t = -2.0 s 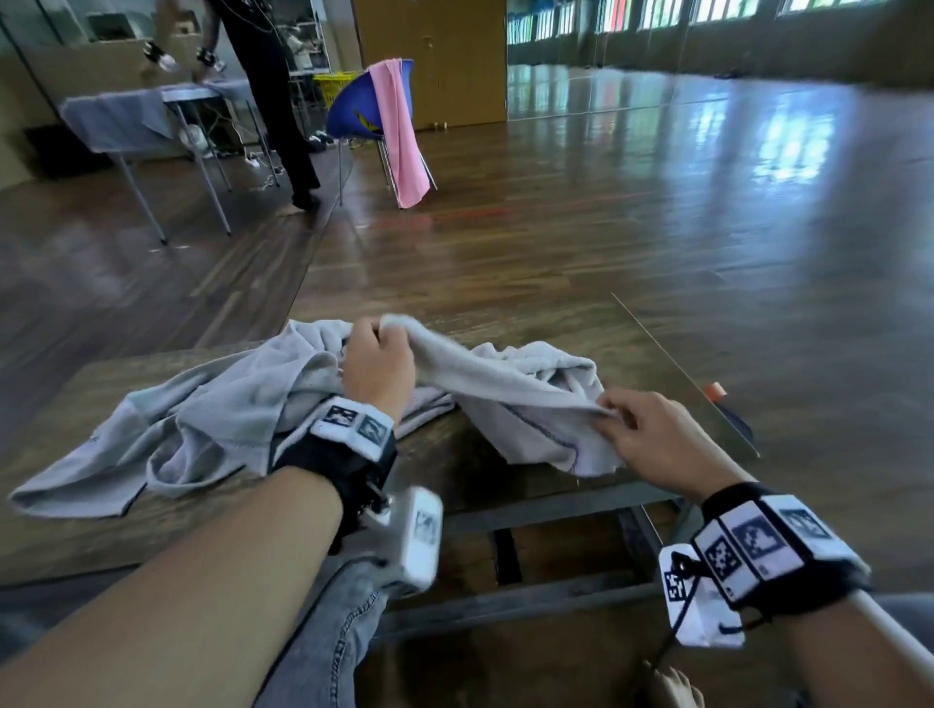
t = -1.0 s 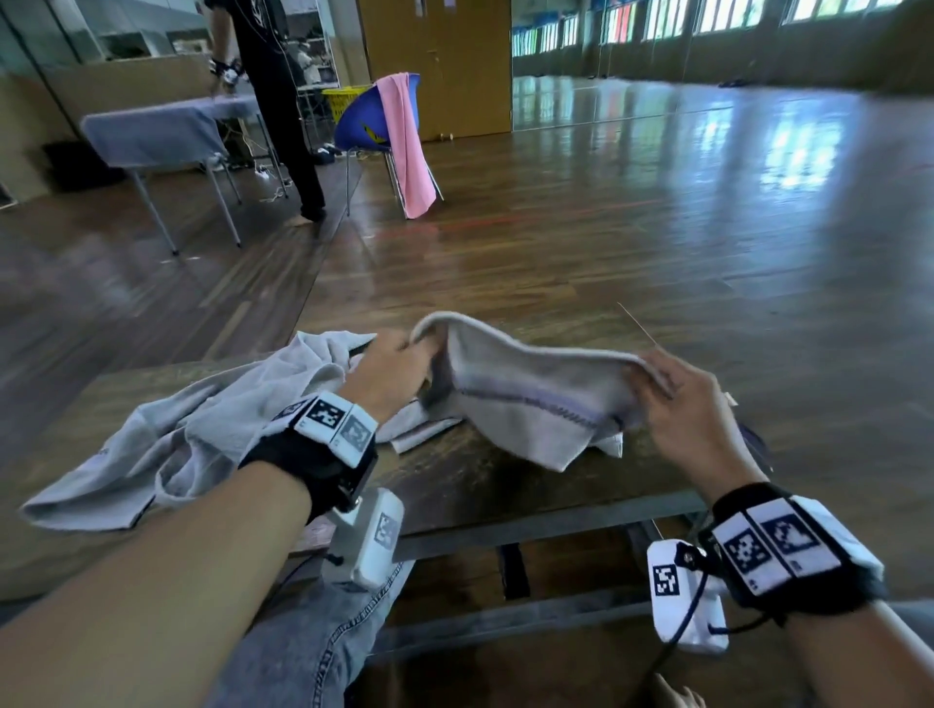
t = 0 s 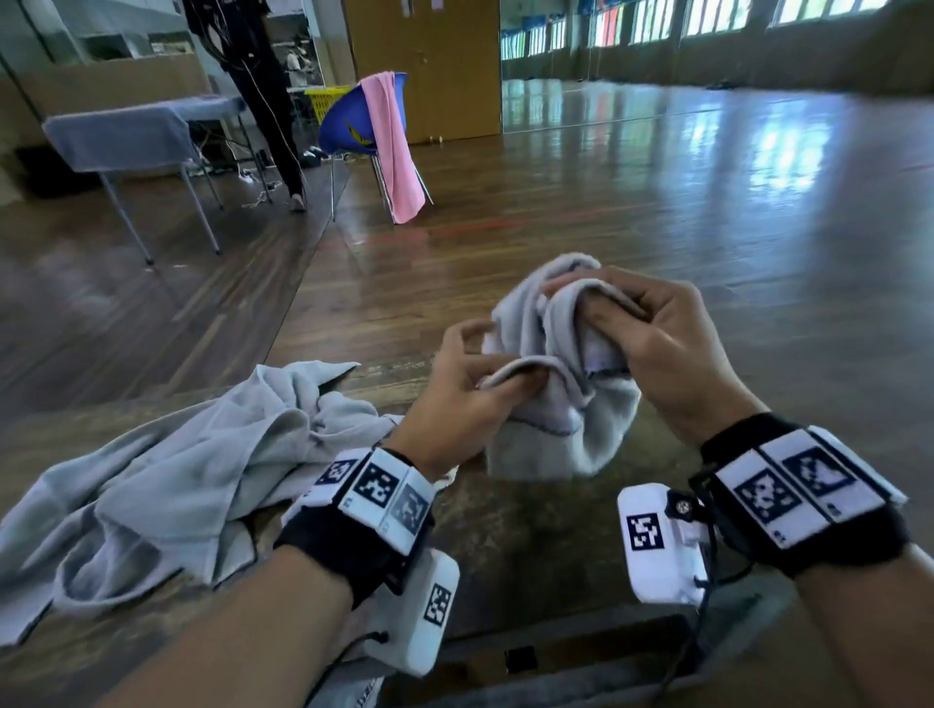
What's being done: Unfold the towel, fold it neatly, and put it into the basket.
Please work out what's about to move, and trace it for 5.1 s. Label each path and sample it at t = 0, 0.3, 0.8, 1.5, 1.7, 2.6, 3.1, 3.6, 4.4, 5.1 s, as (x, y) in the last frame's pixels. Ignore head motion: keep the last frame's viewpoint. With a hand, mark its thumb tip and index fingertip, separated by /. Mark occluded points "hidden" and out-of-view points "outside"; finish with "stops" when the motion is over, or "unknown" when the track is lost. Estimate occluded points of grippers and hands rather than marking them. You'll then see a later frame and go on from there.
grey towel with checkered stripe: (562, 372) (536, 445) (553, 539) (537, 399) (505, 262) (518, 355) (538, 359) (573, 463) (546, 439) (543, 441)
left hand: (535, 372)/(539, 364) (504, 423)/(517, 428) (492, 499)/(449, 493) (499, 335)/(496, 358) (439, 250)/(436, 272) (428, 379)/(416, 397) (423, 386)/(418, 411) (427, 467)/(383, 499) (446, 321)/(420, 345) (467, 365)/(453, 369)
right hand: (579, 297)/(553, 299) (584, 383)/(564, 379) (666, 481)/(690, 515) (563, 316)/(585, 344) (569, 234)/(564, 244) (623, 365)/(591, 364) (662, 365)/(650, 365) (751, 425)/(745, 451) (651, 330)/(656, 349) (617, 362)/(622, 366)

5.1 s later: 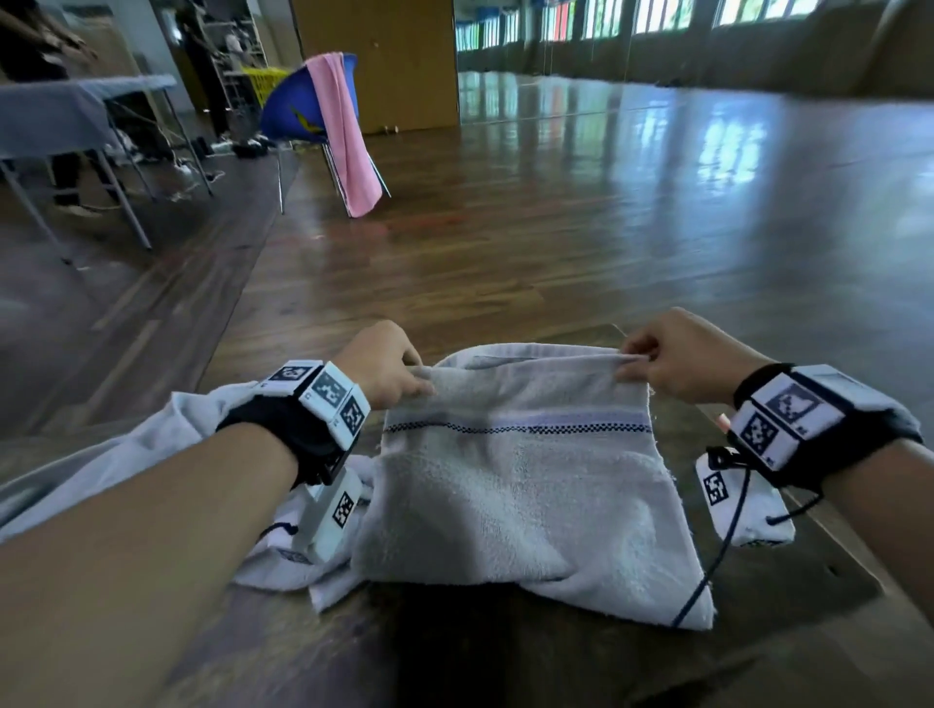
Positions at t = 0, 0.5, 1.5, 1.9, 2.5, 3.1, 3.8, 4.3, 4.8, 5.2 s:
grey towel with checkered stripe: (528, 474) (550, 526) (593, 493) (606, 265) (580, 680) (542, 546) (510, 553) (641, 284) (606, 496) (614, 504)
left hand: (435, 386)/(418, 391) (420, 488)/(408, 498) (404, 320)/(388, 311) (296, 26)/(295, 7) outside (400, 462)/(383, 462) (375, 485)/(368, 484) (478, 270)/(483, 231) (507, 534)/(455, 540) (449, 518)/(418, 572)
right hand: (609, 377)/(617, 382) (668, 503)/(664, 494) (869, 366)/(866, 336) outside (852, 672)/(855, 675) (677, 476)/(685, 484) (620, 475)/(632, 475) (843, 337)/(859, 329) (756, 510)/(780, 512) (773, 519)/(807, 543)

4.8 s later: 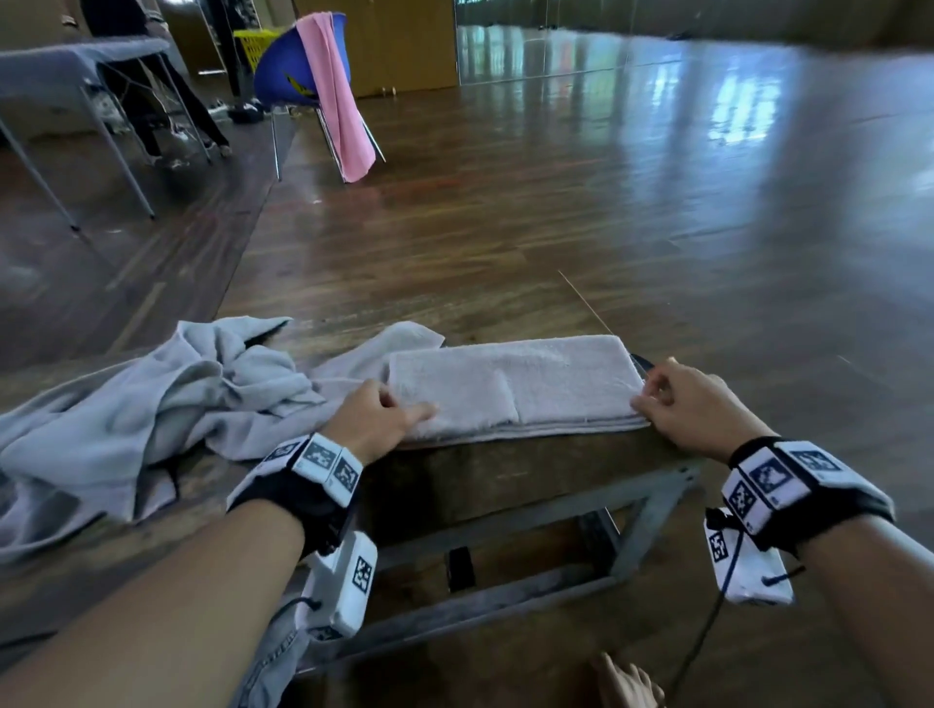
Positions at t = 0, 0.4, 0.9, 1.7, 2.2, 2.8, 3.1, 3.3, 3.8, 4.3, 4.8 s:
grey towel with checkered stripe: (514, 387) (515, 390) (506, 393) (495, 412) (495, 413) (484, 435) (484, 435) (485, 436) (486, 435) (484, 437) (480, 425)
left hand: (435, 413)/(396, 417) (393, 402)/(363, 431) (437, 443)/(437, 421) (401, 451)/(392, 443) (387, 462)/(396, 451) (444, 424)/(463, 409) (456, 438)/(459, 390) (451, 433)/(450, 384) (453, 438)/(418, 382) (448, 445)/(402, 383) (448, 439)/(391, 383)
right hand: (630, 398)/(647, 399) (640, 403)/(660, 417) (598, 435)/(591, 416) (589, 423)/(601, 421) (584, 463)/(588, 451) (486, 437)/(493, 406) (457, 444)/(473, 393) (461, 443)/(482, 388) (502, 442)/(537, 378) (538, 427)/(586, 377) (459, 460)/(481, 447)

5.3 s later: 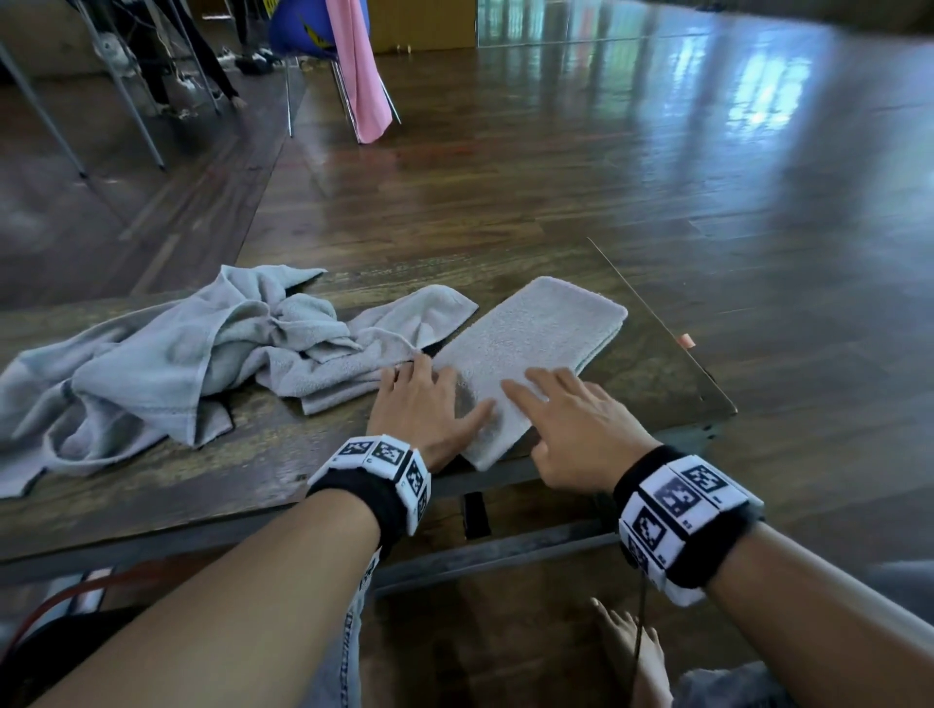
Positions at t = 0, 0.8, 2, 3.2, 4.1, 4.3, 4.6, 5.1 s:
grey towel with checkered stripe: (525, 358) (551, 372) (546, 373) (505, 368) (525, 376) (526, 394) (517, 389) (510, 385)
left hand: (492, 398)/(452, 380) (509, 391)/(495, 389) (505, 328)/(485, 348) (566, 401)/(559, 409) (511, 367)/(524, 337) (534, 381)/(533, 357) (524, 375)/(517, 349) (496, 360)/(496, 326)
right hand: (533, 439)/(506, 375) (589, 347)/(590, 380) (583, 347)/(602, 344) (580, 415)/(562, 391) (564, 371)/(551, 372) (548, 368)/(528, 350) (538, 380)/(524, 342) (517, 369)/(525, 326)

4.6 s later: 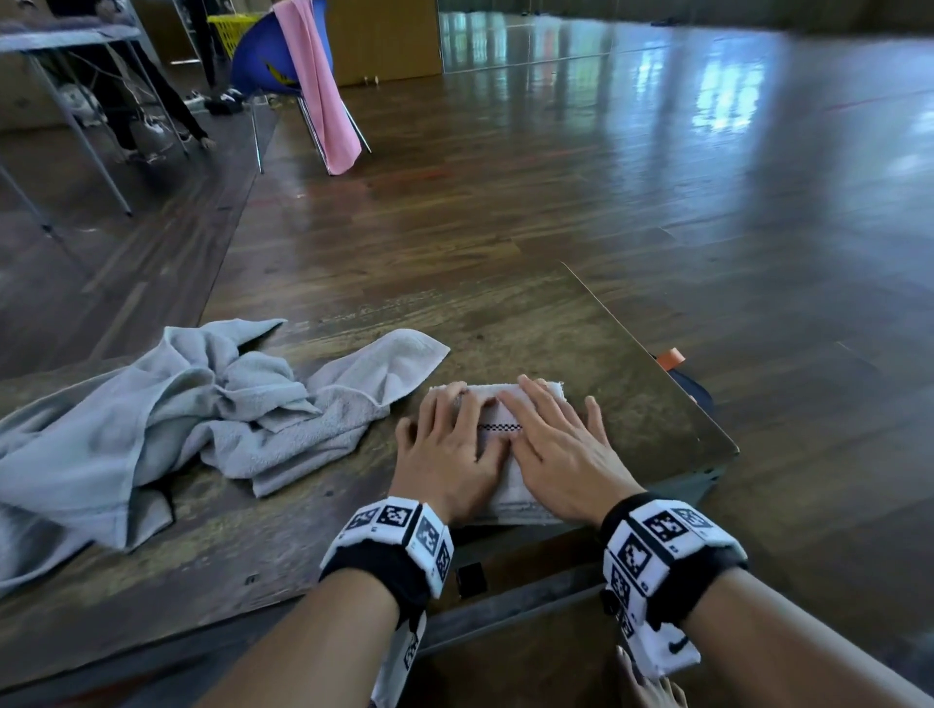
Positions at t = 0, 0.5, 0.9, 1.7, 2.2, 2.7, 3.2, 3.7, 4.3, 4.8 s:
grey towel with checkered stripe: (496, 445) (489, 440) (484, 441) (491, 450) (501, 458) (517, 444) (490, 438) (348, 503) outside outside
left hand: (502, 430)/(494, 399) (471, 413)/(469, 373) (452, 413)/(449, 373) (433, 429)/(424, 417) (471, 436)/(431, 424) (493, 417)/(472, 415) (460, 405)/(436, 391) (289, 470)/(271, 444) outside outside
right hand: (518, 434)/(501, 390) (495, 423)/(501, 371) (501, 422)/(532, 369) (534, 435)/(546, 386) (547, 443)/(564, 390) (565, 403)/(582, 373) (529, 405)/(571, 335) (388, 469)/(433, 355) outside outside

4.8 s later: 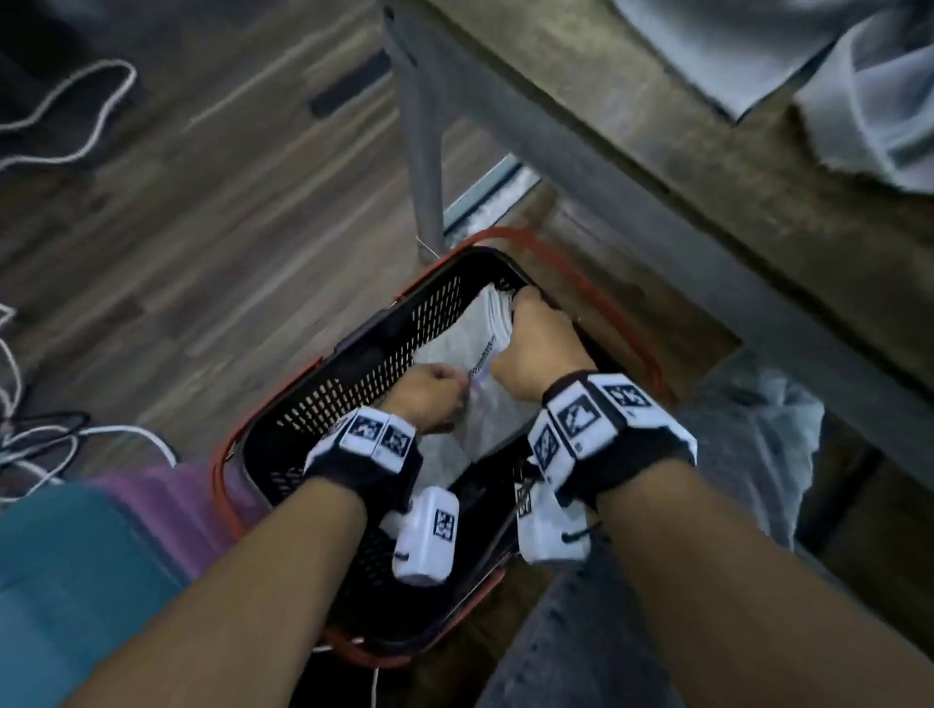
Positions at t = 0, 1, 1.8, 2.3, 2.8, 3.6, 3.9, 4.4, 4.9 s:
grey towel with checkered stripe: (479, 372) (492, 399) hidden hidden hidden hidden hidden hidden hidden
second grey striped towel: (873, 109) (873, 109) outside outside outside outside outside outside outside
left hand: (458, 394)/(474, 394) (487, 345)/(488, 362) outside unknown
right hand: (494, 361)/(518, 314) (528, 299)/(518, 281) outside outside unknown

